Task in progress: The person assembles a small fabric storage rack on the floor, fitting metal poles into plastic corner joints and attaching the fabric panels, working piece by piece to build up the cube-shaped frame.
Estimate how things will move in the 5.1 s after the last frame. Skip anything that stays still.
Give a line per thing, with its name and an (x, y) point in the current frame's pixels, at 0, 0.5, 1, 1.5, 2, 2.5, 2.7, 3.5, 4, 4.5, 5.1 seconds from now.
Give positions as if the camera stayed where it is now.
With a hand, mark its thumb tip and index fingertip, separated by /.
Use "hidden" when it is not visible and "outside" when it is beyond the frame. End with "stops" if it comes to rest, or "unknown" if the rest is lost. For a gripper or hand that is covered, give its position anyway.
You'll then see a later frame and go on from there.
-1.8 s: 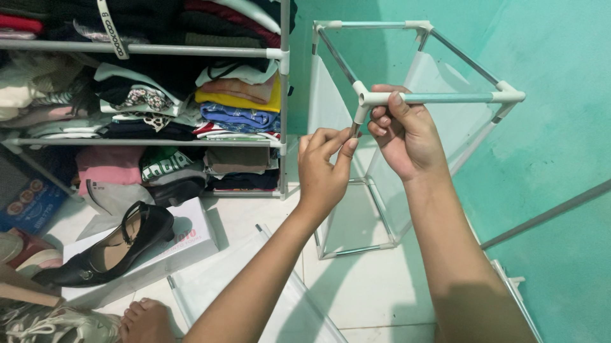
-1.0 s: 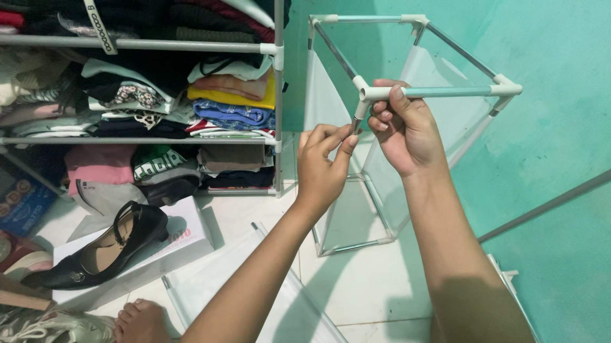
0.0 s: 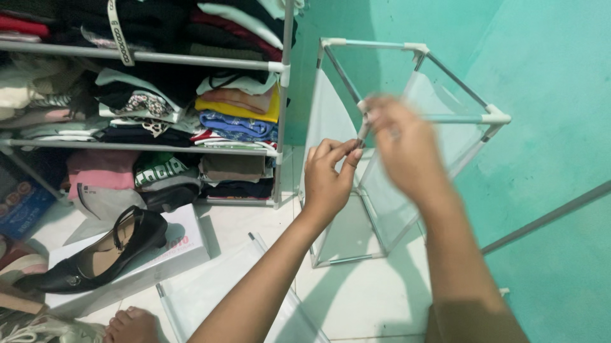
metal pole rack frame with white fabric panels: (382, 157) (375, 162) (378, 161) (378, 162) (388, 162) (387, 161) (385, 162) (371, 154) (361, 147) (359, 150) (369, 158)
left hand: (360, 153)/(358, 145) (355, 163)/(341, 162) (353, 165)/(341, 163) (354, 179)/(339, 178) (331, 162)/(327, 149) (385, 199)/(384, 174) (425, 218)/(419, 194) (343, 155)/(345, 141) (310, 139)/(306, 128) (316, 143)/(310, 134) (306, 136)/(302, 128)
right hand: (377, 112)/(370, 98) (355, 133)/(348, 120) (354, 134)/(349, 119) (409, 138)/(408, 124) (433, 138)/(434, 125) (379, 136)/(371, 111) (369, 135)/(364, 110) (468, 100)/(460, 89) (512, 112)/(509, 105) (446, 129)/(453, 118) (473, 159)/(466, 149)

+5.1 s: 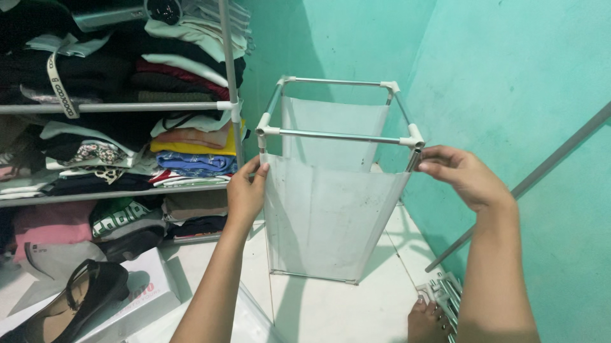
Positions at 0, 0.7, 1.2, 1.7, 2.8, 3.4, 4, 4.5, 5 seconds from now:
left hand: (267, 164)/(264, 157) (264, 152)/(253, 132) (270, 155)/(259, 132) (271, 154)/(263, 135) (271, 154)/(263, 133) (269, 156)/(263, 135) stops
right hand: (421, 168)/(415, 160) (419, 144)/(426, 144) (438, 139)/(438, 142) (435, 175)/(430, 169) (374, 152)/(387, 154) (424, 121)/(421, 123) (439, 157)/(440, 174) (439, 145)/(438, 140) (428, 137)/(432, 130)

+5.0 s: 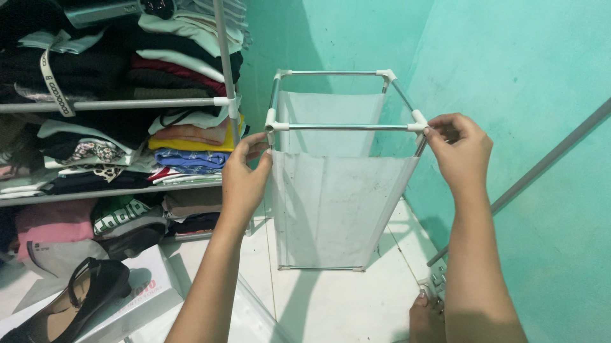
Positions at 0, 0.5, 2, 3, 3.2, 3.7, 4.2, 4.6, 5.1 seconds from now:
metal pole rack frame with white fabric panels: (334, 170) (336, 170) (347, 175) stops
left hand: (269, 155)/(263, 135) (267, 153)/(262, 135) (301, 158)/(303, 149) (302, 156)/(303, 147) (302, 156)/(304, 148) (300, 157)/(302, 150) (301, 157)/(303, 151) (282, 153)/(294, 155) (243, 125)/(270, 119)
right hand: (430, 130)/(433, 124) (458, 129)/(459, 127) (303, 150)/(301, 137) (336, 133)/(337, 129) (305, 151)/(304, 142) (302, 147)/(303, 141) (322, 139)/(326, 138) (351, 127)/(356, 126) (309, 154)/(310, 152)

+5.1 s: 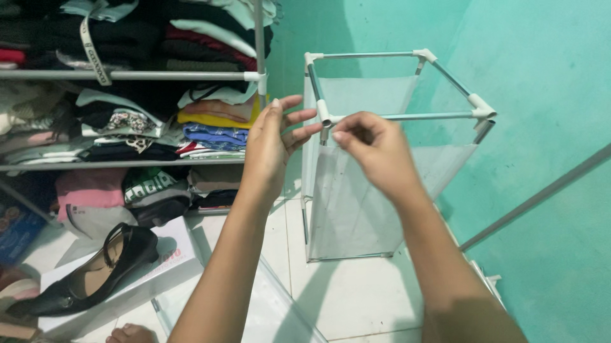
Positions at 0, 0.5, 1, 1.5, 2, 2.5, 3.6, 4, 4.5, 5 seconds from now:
left hand: (272, 102)/(299, 98) (295, 107)/(311, 99) (311, 136)/(316, 132) (325, 183)/(310, 196) (322, 182)/(300, 195) (324, 159)/(317, 149) (313, 149)/(307, 140) (307, 150)/(300, 142) stops
right hand: (337, 135)/(337, 134) (386, 110)/(386, 108) (499, 155)/(496, 152) (445, 185)/(442, 187) (508, 131)/(506, 128) (343, 158)/(343, 144) (515, 133)/(507, 146) (475, 160)/(476, 158) (480, 138)/(468, 130) (452, 146)/(454, 143)

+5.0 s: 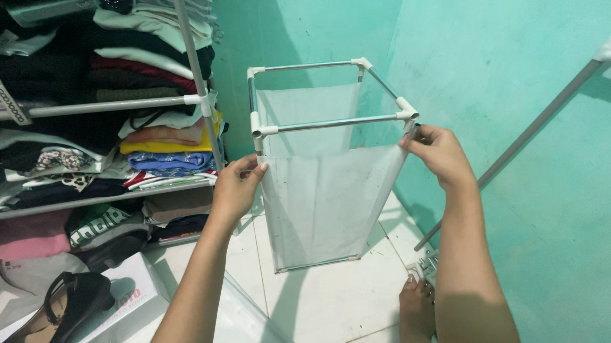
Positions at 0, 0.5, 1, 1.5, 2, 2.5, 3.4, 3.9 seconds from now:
metal pole rack frame with white fabric panels: (322, 167) (325, 165) (324, 166) (323, 166) (324, 165) (321, 165) (305, 175) (308, 176)
left hand: (266, 165)/(259, 157) (268, 164)/(264, 157) (267, 164)/(258, 156) (266, 163)/(258, 154) (267, 162)/(260, 154) (262, 160)/(255, 153) (253, 153)/(245, 138) (296, 154)/(296, 141)
right hand: (402, 144)/(404, 142) (417, 132)/(422, 131) (432, 138)/(428, 148) (437, 122)/(433, 117) (420, 117)/(423, 115) (441, 130)/(445, 107) (352, 192)/(324, 165) (387, 129)/(373, 135)

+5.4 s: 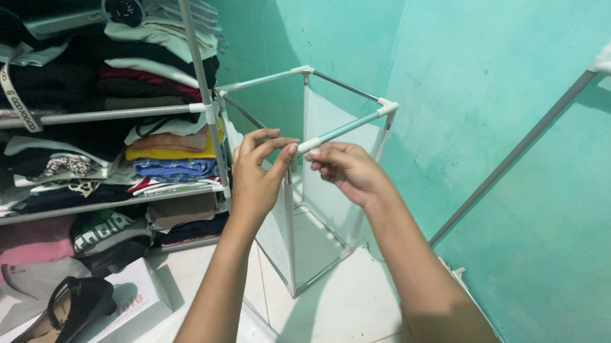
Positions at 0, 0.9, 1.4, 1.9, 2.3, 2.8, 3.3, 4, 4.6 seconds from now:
metal pole rack frame with white fabric panels: (304, 176) (303, 177) (305, 172) (315, 174) (320, 176) (316, 174) (305, 173) stops
left hand: (294, 149)/(294, 142) (296, 150)/(294, 144) (294, 146)/(290, 142) (289, 144)/(286, 140) (293, 140)/(291, 137) (293, 144)/(290, 141) (294, 147)/(290, 144) (298, 151)/(296, 148) (299, 149)/(282, 145)
right hand: (316, 152)/(312, 156) (366, 129)/(360, 133) (430, 150)/(432, 159) (439, 173)/(438, 176) (441, 182)/(439, 164) (440, 167)/(436, 160) (434, 167)/(431, 151) (380, 136)/(373, 127) (332, 149)/(325, 135)

